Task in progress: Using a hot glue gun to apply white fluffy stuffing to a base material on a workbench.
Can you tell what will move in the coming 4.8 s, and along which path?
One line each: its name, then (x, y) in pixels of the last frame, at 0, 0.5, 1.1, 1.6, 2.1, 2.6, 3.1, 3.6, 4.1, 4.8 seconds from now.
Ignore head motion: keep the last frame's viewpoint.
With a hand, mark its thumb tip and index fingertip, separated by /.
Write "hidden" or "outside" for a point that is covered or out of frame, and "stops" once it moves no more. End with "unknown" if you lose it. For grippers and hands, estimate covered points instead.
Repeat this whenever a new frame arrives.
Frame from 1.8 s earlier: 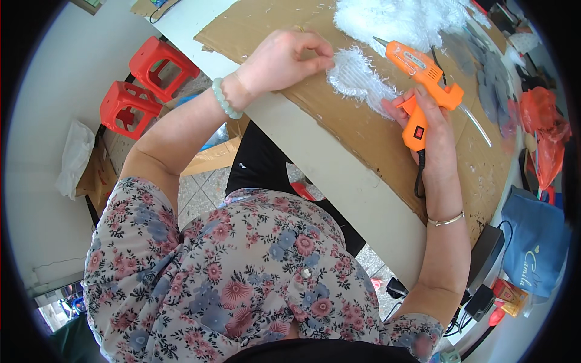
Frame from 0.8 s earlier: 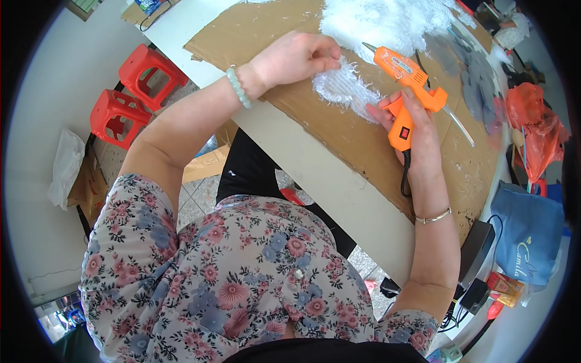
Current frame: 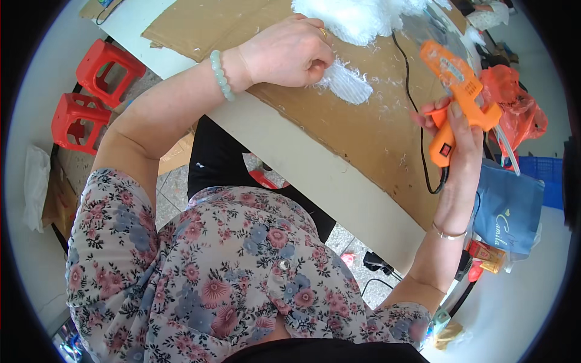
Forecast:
orange hot glue gun: (461, 95) (427, 134) (422, 132) (416, 135) (405, 119) (416, 122) (438, 101) (417, 57) (426, 66) (425, 65)
white fluffy fabric piece: (343, 82) (348, 81) (348, 82) (348, 79) (344, 76) (348, 80) (350, 83) (344, 79) (336, 72) (354, 82)
left hand: (313, 63)/(314, 66) (317, 68)/(316, 63) (321, 67)/(316, 63) (322, 66)/(316, 63) (326, 66)/(317, 64) (322, 57)/(332, 62) (330, 74)/(321, 68) (331, 63)/(318, 65) (324, 46)/(331, 38) (336, 81)/(335, 77)
right hand: (457, 105)/(440, 102) (408, 149)/(410, 142) (407, 146)/(412, 137) (401, 153)/(405, 148) (392, 140)/(398, 139) (403, 141)/(408, 137) (441, 106)/(424, 108) (412, 57)/(398, 56) (422, 61)/(407, 64) (420, 60)/(405, 61)

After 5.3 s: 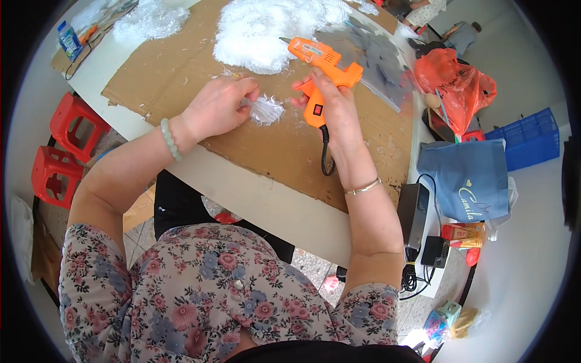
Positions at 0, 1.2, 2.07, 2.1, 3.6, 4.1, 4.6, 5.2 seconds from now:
orange hot glue gun: (325, 71) (331, 67) (324, 71) (321, 72) (310, 70) (302, 74) stops
white fluffy fabric piece: (261, 110) (264, 103) (264, 103) (264, 103) (262, 104) (252, 104) (247, 103) (233, 114)
left hand: (244, 100)/(250, 96) (258, 107)/(274, 94) (254, 108)/(263, 105) (255, 108)/(263, 105) (252, 110)/(258, 109) (243, 98)/(251, 99) (249, 81)/(251, 76) (246, 101)/(252, 91)
right hand: (315, 69)/(306, 69) (322, 65)/(310, 70) (320, 66)/(309, 70) (316, 67)/(305, 71) (301, 69)/(290, 70) (293, 76)/(284, 75) (294, 78)/(282, 84) (294, 71)/(280, 75)

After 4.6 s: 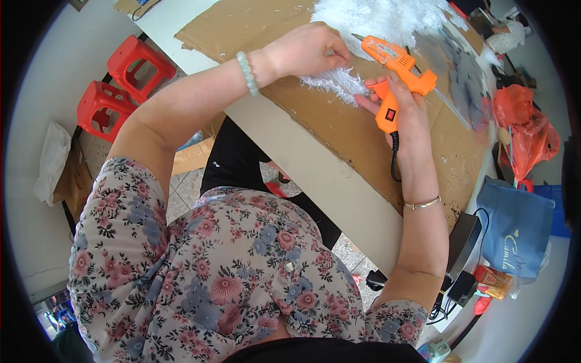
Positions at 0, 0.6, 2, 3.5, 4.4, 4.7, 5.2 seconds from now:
orange hot glue gun: (399, 71) (403, 69) (395, 79) (420, 91) (416, 99) (412, 90) (408, 86)
white fluffy fabric piece: (338, 83) (320, 91) (330, 89) (224, 2) hidden hidden hidden
left hand: (344, 62)/(346, 57) (335, 82)/(343, 73) (311, 69)/(315, 59) (210, 6)/outside outside outside (207, 6)/(213, 7)
right hand: (394, 73)/(380, 75) (396, 66)/(380, 66) (385, 79)/(375, 74) (419, 91)/(406, 90) (415, 101)/(400, 98) (409, 91)/(399, 90) (402, 85)/(394, 85)

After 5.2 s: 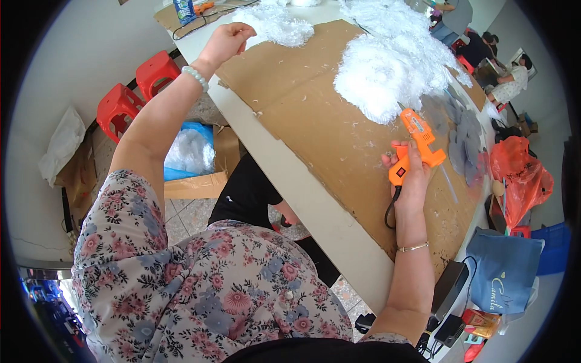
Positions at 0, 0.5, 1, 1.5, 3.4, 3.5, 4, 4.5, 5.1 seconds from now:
orange hot glue gun: (418, 143) (413, 147) (419, 145) (424, 144) (399, 120) (399, 120) stops
left hand: (250, 33)/(254, 36) (168, 178)/(178, 170) (274, 79)/(286, 78) (356, 104)/(365, 94) (396, 142)/(388, 109) stops
right hand: (413, 142)/(405, 141) (408, 144)/(401, 145) (414, 143)/(409, 141) (417, 140)/(411, 140) (402, 155)/(402, 153) (402, 154)/(403, 154) (400, 153)/(401, 151) (402, 157)/(406, 158) (446, 160)/(445, 162)

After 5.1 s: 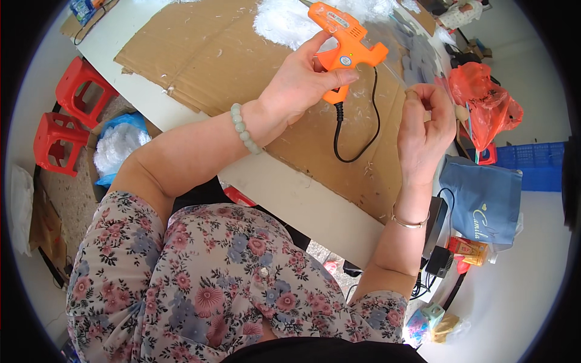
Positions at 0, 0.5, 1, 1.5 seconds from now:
left hand: (353, 76)/(330, 37) (354, 76)/(334, 37) (358, 84)/(354, 53) (354, 71)/(347, 47)
right hand: (415, 95)/(414, 97) (365, 86)/(366, 81) (368, 95)/(370, 97) (397, 96)/(397, 106)

